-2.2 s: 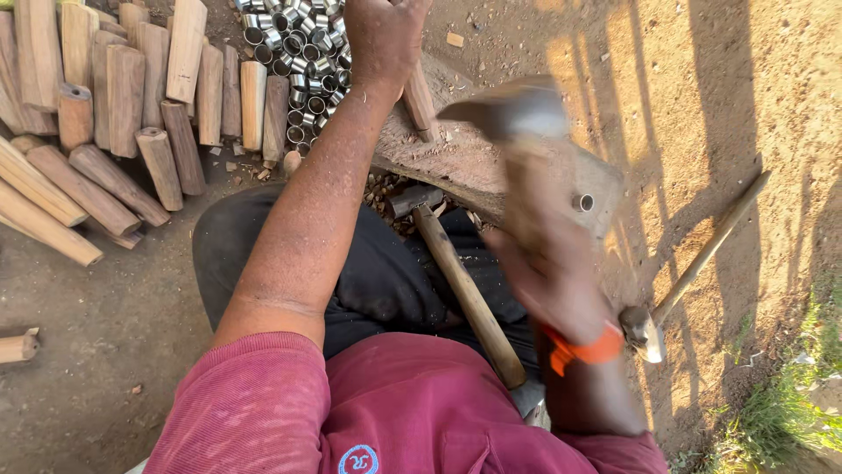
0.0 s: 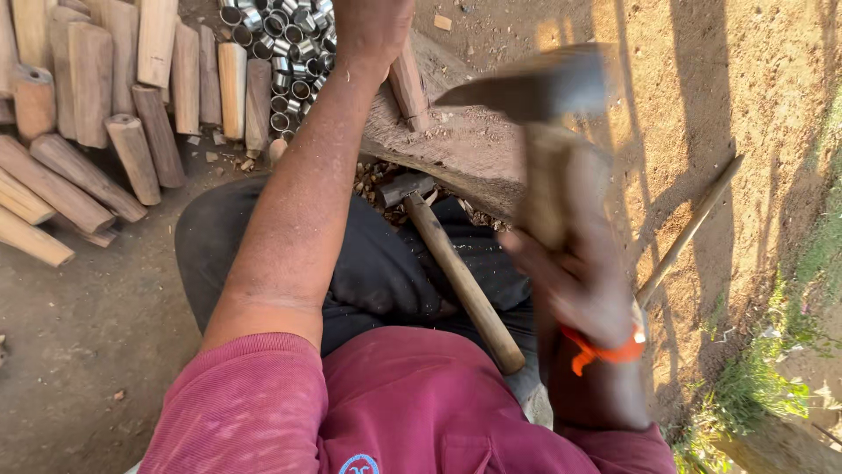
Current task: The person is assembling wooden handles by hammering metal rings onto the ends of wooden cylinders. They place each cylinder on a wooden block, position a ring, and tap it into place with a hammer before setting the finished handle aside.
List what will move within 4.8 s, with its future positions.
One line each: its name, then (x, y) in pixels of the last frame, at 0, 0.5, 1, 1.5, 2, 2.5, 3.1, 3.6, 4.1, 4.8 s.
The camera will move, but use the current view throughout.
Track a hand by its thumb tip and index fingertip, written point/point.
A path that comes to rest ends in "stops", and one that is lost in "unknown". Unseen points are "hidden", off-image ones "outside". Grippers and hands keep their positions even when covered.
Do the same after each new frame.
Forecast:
adze with long wooden handle: (550, 191) (550, 180) (480, 184) (490, 172) (645, 214) (522, 204) (548, 183) (538, 226) (537, 208) (612, 258)
brown wooden cylinder handle: hidden (403, 81) (399, 86) (400, 69) (402, 76) (434, 83) (487, 85) (367, 49) (437, 94) (435, 97)
right hand: (507, 238)/(576, 149) (514, 226)/(577, 135) (463, 218)/(497, 130) (475, 213)/(514, 121) (544, 257)/(634, 182) (495, 243)/(541, 164) (523, 212)/(575, 147) (506, 249)/(568, 187) (515, 250)/(569, 174) (540, 278)/(633, 200)

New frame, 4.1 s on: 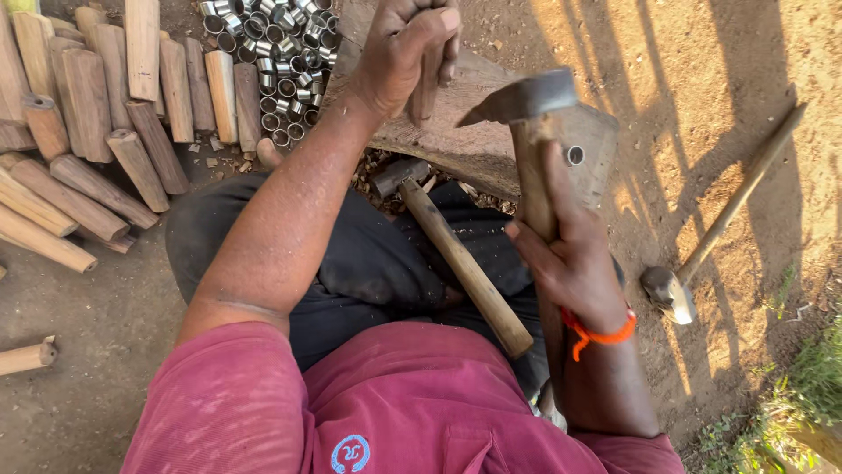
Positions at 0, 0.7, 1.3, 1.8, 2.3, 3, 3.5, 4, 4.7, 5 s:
adze with long wooden handle: (535, 184) (604, 230) (519, 194) (601, 226) (587, 214) (552, 177) (535, 169) (505, 184) (614, 220) (527, 178)
brown wooden cylinder handle: (425, 79) (422, 83) (416, 77) (412, 75) (410, 72) (406, 70) (402, 74) stops
left hand: (451, 19)/(454, 30) (447, 30)/(437, 46) (424, 8)/(439, 35) (430, 20)/(428, 40) (428, 13)/(423, 36) (423, 24)/(423, 40) (423, 25)/(415, 40) (417, 9)/(421, 26) (419, 21)/(415, 36) (420, 22)/(416, 34)
right hand: (519, 230)/(563, 145) (532, 257)/(620, 166) (498, 223)/(536, 140) (530, 252)/(612, 163) (515, 231)/(563, 146) (517, 231)/(556, 142) (514, 221)/(539, 141) (488, 214)/(517, 131) (529, 245)/(586, 179) (508, 228)/(544, 143)

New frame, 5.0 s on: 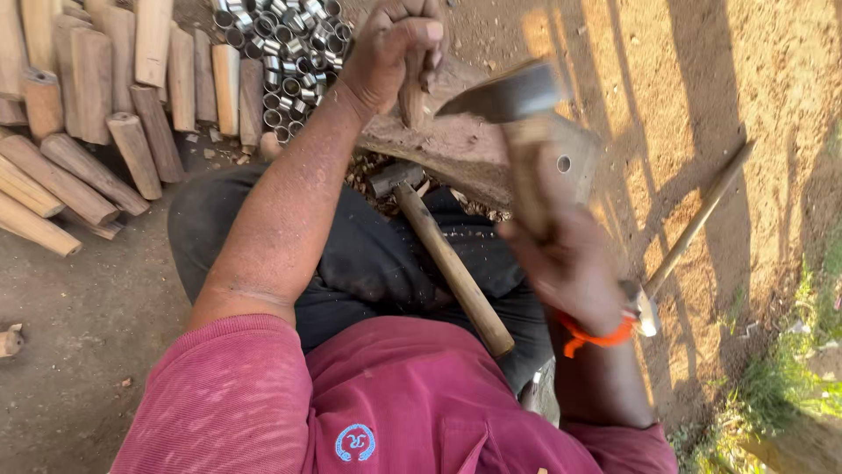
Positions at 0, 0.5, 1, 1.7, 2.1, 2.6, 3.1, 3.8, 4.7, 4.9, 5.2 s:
adze with long wooden handle: (529, 182) (516, 179) (512, 175) (538, 170) (481, 177) (486, 174) (607, 202) (523, 185) (487, 188) (602, 204) (491, 182)
left hand: (436, 30)/(430, 41) (439, 13)/(436, 32) (445, 13)/(433, 29) (437, 8)/(434, 20) (457, 22)/(448, 34) (440, 8)/(433, 22) (446, 22)/(435, 38) (440, 14)/(432, 29) (448, 19)/(433, 41) (443, 17)/(428, 38) (444, 11)/(431, 37)
right hand: (507, 229)/(548, 150) (495, 227)/(531, 151) (494, 223)/(528, 142) (520, 226)/(570, 150) (485, 218)/(495, 143) (488, 215)/(496, 158) (553, 247)/(625, 164) (494, 228)/(509, 154) (490, 229)/(500, 157) (545, 242)/(625, 167) (489, 221)/(503, 141)

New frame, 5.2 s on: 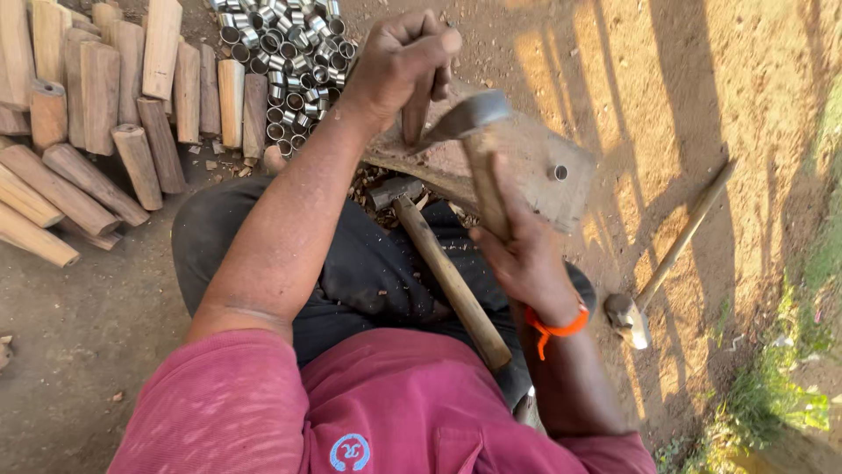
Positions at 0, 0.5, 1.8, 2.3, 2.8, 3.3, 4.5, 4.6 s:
adze with long wooden handle: (489, 195) (482, 193) (504, 197) (559, 267) stops
brown wooden cylinder handle: (418, 95) (413, 95) (417, 10) (440, 7) (379, 1) (597, 104) (569, 105) (569, 106)
small hammer with dark square head: (446, 274) (446, 274) (446, 274) (449, 240) (485, 278) (574, 289) (705, 290) (787, 320)
left hand: (445, 36)/(432, 59) (434, 27)/(433, 55) outside (475, 26)/outside (408, 43)/(388, 18) (596, 145)/(595, 96) (556, 142)/(568, 92) (558, 144)/(570, 94)
right hand: (487, 233)/(500, 157) (483, 232)/(510, 155) (486, 227)/(497, 174) (447, 283)/(469, 231) (495, 331)/(499, 253) (549, 328)/(578, 291) (637, 356)/(700, 317) (694, 372)/(772, 338)

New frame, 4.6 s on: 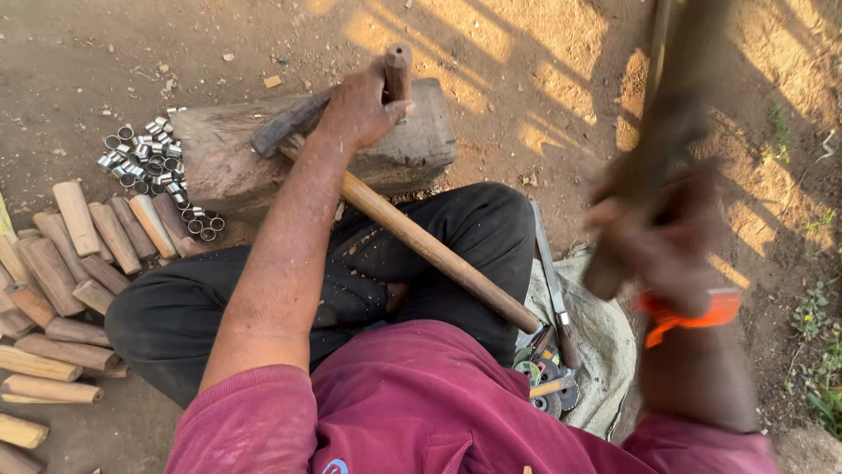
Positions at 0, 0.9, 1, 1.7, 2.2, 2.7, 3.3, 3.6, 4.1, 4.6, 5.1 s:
brown wooden cylinder handle: (397, 76) (239, 68) (246, 85) (209, 87) (234, 118) (251, 124) (233, 103) (263, 105) (205, 131) (224, 101) (261, 132)
small hammer with dark square head: (664, 118) (533, 246) (526, 248) (656, 255) (616, 265) (581, 274) (352, 160) (362, 182) (372, 206) (390, 192) (492, 141)
shiny metal ring: hidden hidden hidden (237, 134) hidden hidden hidden hidden hidden (196, 63) (250, 119)
left hand: (412, 110)/(394, 67) (282, 86)/(280, 83) (270, 94)/(263, 83) (243, 90)/(227, 93) (269, 119)/(238, 125) (277, 123)/(247, 130) (264, 111)/(230, 118) (296, 112)/(257, 116) (212, 120)/(196, 117) (240, 131)/(226, 95) (282, 149)/(273, 129)
right hand: (613, 231)/(677, 145) (513, 275)/(545, 189) (507, 281)/(539, 198) (580, 267)/(601, 231) (389, 219)/(369, 180) (459, 226)/(441, 189) (381, 230)/(373, 138) (384, 182)/(387, 74) (385, 240)/(372, 174) (404, 241)/(393, 196) (404, 197)/(389, 156)

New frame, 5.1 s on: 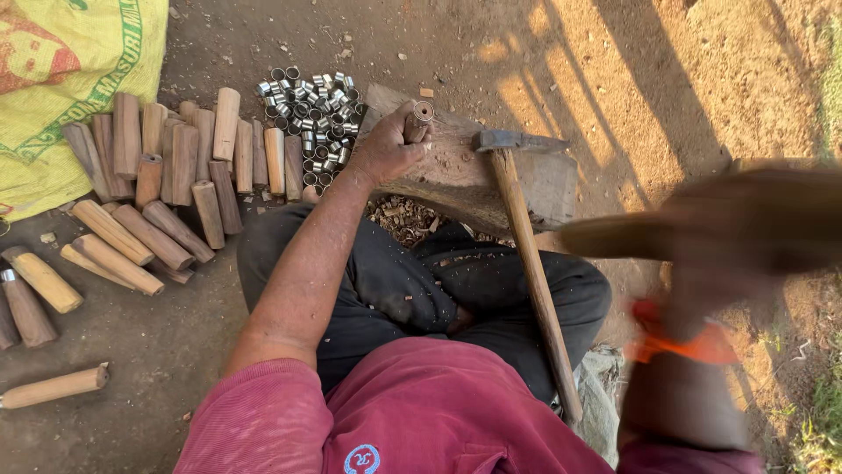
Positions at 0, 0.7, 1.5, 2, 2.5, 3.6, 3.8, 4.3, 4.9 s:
brown wooden cylinder handle: (417, 125) (415, 128) (421, 129) (419, 130) (418, 131) (399, 150) (435, 218) (462, 236) (463, 238)
small hammer with dark square head: (710, 230) (501, 184) (718, 177) (655, 138) (598, 142) (464, 266) (491, 315) stops
left hand: (427, 147)/(427, 128) (439, 143)/(423, 117) (443, 139)/(423, 127) (441, 136)/(421, 126) (445, 141)/(415, 134) (406, 116)/(399, 119) (432, 162)/(427, 165) (454, 175)/(448, 192) (438, 194)/(444, 195)
right hand: (567, 239)/(594, 203) (506, 237)/(515, 147) (583, 220)/(662, 156) (570, 216)/(680, 133) (535, 226)/(614, 148) (452, 290)/(451, 237) (438, 274)/(455, 228) (462, 275)/(467, 259) (472, 268)/(488, 244)

